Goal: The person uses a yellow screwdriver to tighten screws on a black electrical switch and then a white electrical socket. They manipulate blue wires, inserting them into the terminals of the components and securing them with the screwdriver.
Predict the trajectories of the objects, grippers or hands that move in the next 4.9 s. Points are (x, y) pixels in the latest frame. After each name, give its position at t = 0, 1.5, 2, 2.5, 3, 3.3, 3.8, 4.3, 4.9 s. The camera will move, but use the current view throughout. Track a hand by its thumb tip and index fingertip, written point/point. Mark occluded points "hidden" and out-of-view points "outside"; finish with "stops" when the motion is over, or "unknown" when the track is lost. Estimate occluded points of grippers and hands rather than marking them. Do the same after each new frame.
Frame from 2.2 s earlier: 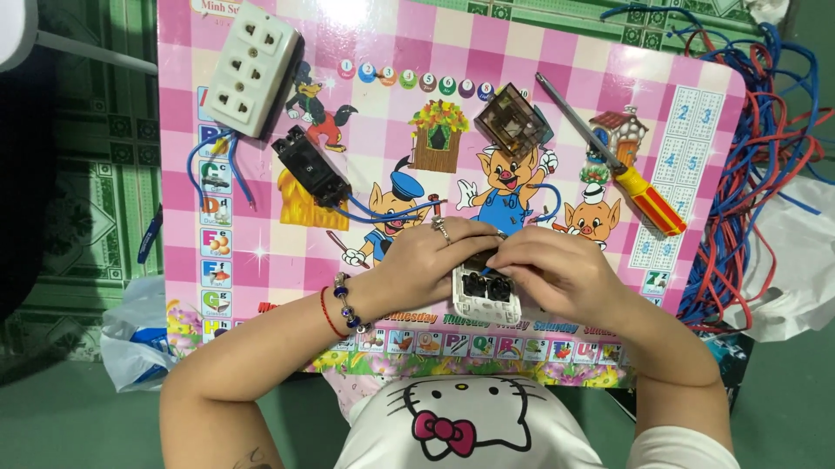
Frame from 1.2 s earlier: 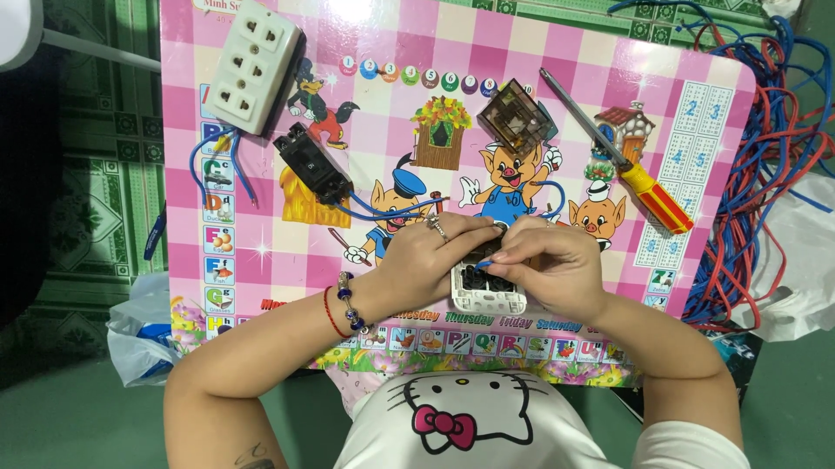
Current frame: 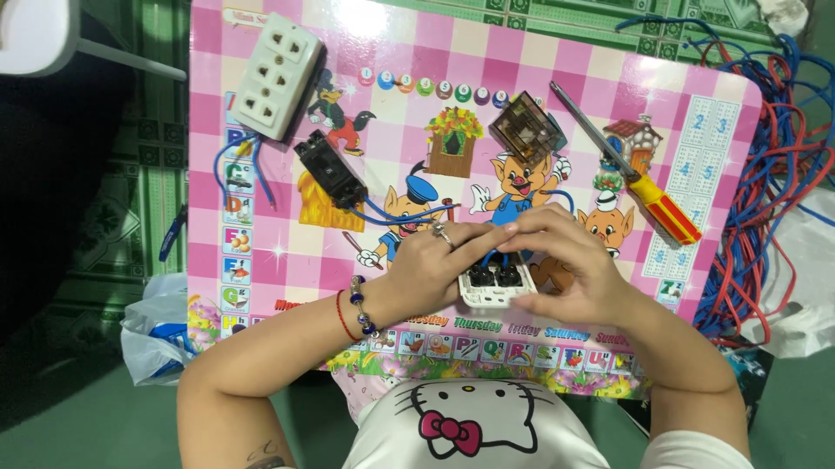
white socket with black terminals: (496, 278) (497, 292) (498, 295) (498, 292) (498, 285) (497, 290) stops
short blue wire: (488, 259) (504, 277) (506, 275) (507, 273) (509, 267) hidden hidden hidden hidden
left hand: (489, 258)/(513, 226) (502, 287)/(516, 262) (498, 283)/(518, 265) (493, 279)/(512, 256) (496, 279)/(512, 252) (501, 287)/(515, 258) (502, 291)/(516, 262) (500, 280)/(515, 255) (503, 284)/(518, 260)
right hand: (508, 298)/(502, 247) (552, 195)/(549, 187) (556, 193)/(555, 190) (536, 196)/(537, 197) (530, 290)/(529, 294) (520, 290)/(519, 295) (507, 290)/(516, 291) (505, 281)/(506, 284) (512, 289)/(509, 286)

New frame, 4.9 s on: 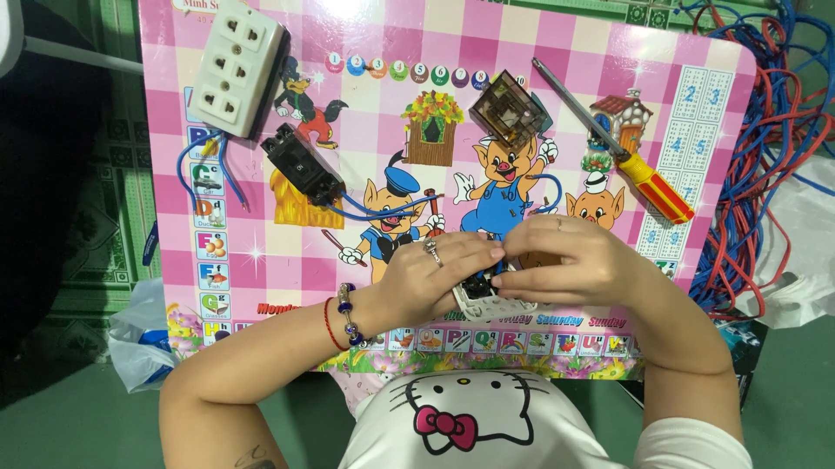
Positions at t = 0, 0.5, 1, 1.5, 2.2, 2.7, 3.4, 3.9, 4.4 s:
short blue wire: hidden (494, 259) (500, 262) (504, 269) (507, 277) (509, 277) (509, 278) (507, 285) (493, 281)
left hand: (490, 279)/(504, 255) (481, 275)/(494, 245) (485, 278)/(499, 255) (491, 280)/(506, 259) (494, 289)/(510, 263) (492, 290)/(510, 261) (494, 293)/(510, 266) (490, 296)/(510, 275) (494, 294)/(506, 269)
right hand: (498, 286)/(495, 283) (547, 232)/(538, 231) (509, 249)/(499, 244) (509, 249)/(498, 243) (504, 257)/(494, 264) (499, 254)/(492, 255) (512, 287)/(514, 294) (503, 297)/(512, 304) (507, 297)/(504, 297)

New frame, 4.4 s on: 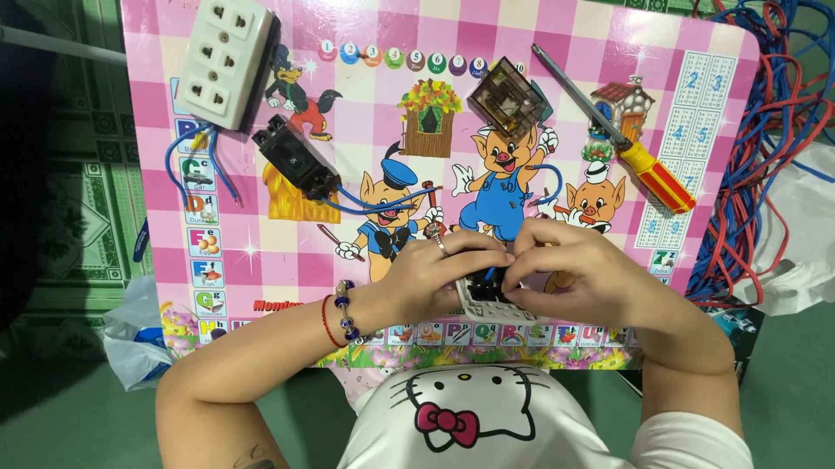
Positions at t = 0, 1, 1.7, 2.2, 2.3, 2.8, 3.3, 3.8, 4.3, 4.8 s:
white socket with black terminals: (492, 292) (491, 288) (484, 268) (478, 248) (478, 249) (481, 255) stops
clear tester screwdriver with red tip: (563, 238) (548, 231) (678, 318) (650, 348) (655, 343) (645, 350) (613, 367) (581, 361) (600, 382) (602, 359)
short blue wire: (493, 274) (498, 271) (470, 255) (465, 238) (465, 240) (468, 248) hidden hidden hidden (471, 251)
left hand: (494, 286)/(507, 261) (486, 277)/(495, 256) (484, 270)/(484, 237) (468, 237)/(477, 215) (472, 239)/(480, 216) (472, 239)/(485, 220) stops
right hand: (508, 289)/(505, 289) (554, 240)/(608, 242) (698, 337)/(698, 295) (649, 347)/(668, 333) (655, 348)/(673, 330) (636, 353)/(664, 337) (604, 389)/(635, 363) (589, 364)/(588, 321) (596, 389)/(635, 445) (661, 419)/(590, 332)

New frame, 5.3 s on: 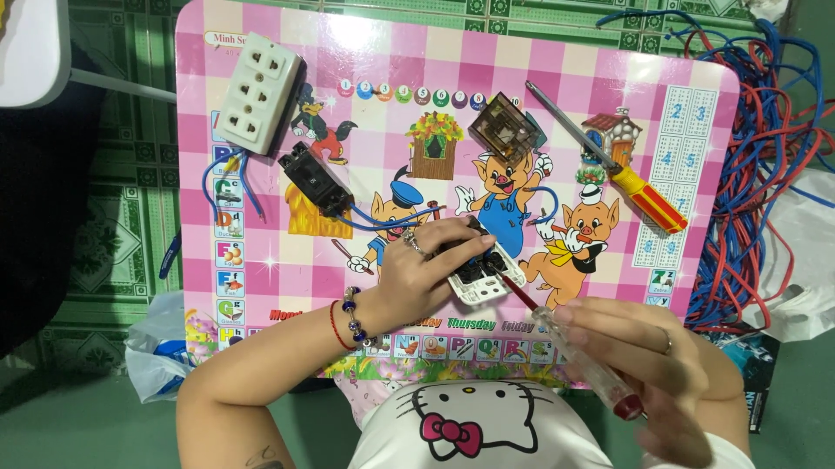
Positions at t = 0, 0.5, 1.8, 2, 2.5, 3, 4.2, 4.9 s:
right hand: (681, 415)/(584, 338) (615, 402)/(637, 403) (633, 390)/(561, 328) (560, 365)/(575, 324) (582, 363)/(574, 320) (570, 371)/(562, 325) (580, 357)/(554, 324) (568, 383)/(629, 398)

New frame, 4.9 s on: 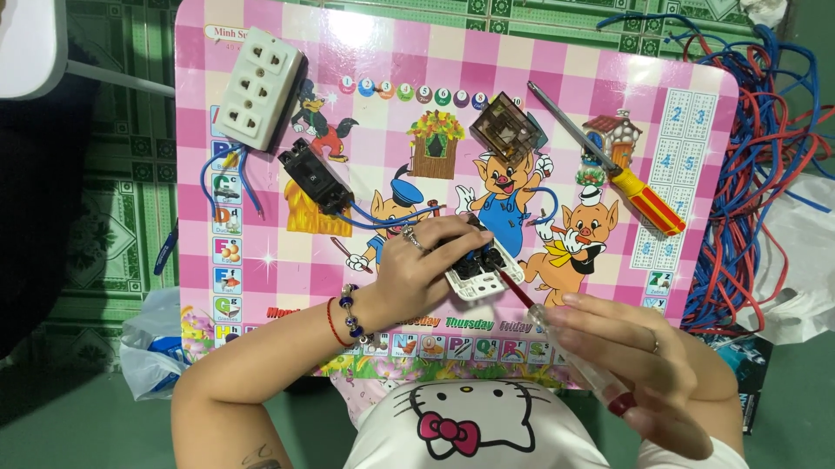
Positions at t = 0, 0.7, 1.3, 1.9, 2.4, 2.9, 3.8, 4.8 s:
clear tester screwdriver with red tip: (566, 341) (570, 336) (571, 334) (575, 333) (565, 340) (583, 340) (564, 339) (572, 337)
right hand: (568, 383)/(629, 399) (641, 385)/(585, 325) (641, 386)/(594, 322) (580, 371)/(601, 326) (635, 395)/(568, 327) (579, 375)/(593, 323) (692, 429)/(571, 335) (647, 393)/(575, 327)

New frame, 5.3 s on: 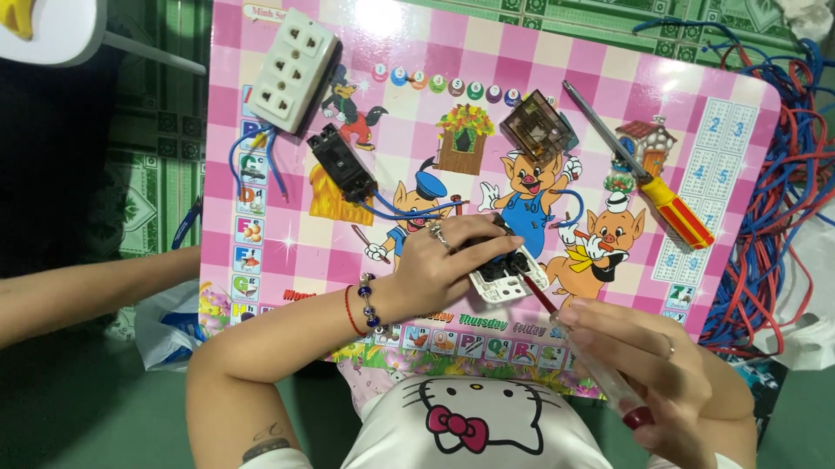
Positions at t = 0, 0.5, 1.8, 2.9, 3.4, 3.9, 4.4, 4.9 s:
white socket with black terminals: (506, 270) (507, 268) (501, 266) (511, 302) (502, 278) (506, 279) stops
clear tester screwdriver with red tip: (583, 349) (591, 346) (592, 343) (596, 204) (583, 204) (579, 211) (569, 212) (580, 215)
left hand: (494, 257)/(513, 238) (493, 252)/(513, 237) (492, 257)/(501, 234) (512, 300)/(524, 280) (500, 275)/(507, 248) (503, 268)/(516, 254) stops
right hand: (637, 417)/(615, 363) (571, 373)/(637, 410) (578, 348)/(609, 342) (607, 185)/(598, 177) (590, 192)/(604, 198) (585, 213)/(584, 198) (580, 222)/(579, 209) (564, 216)/(567, 215)

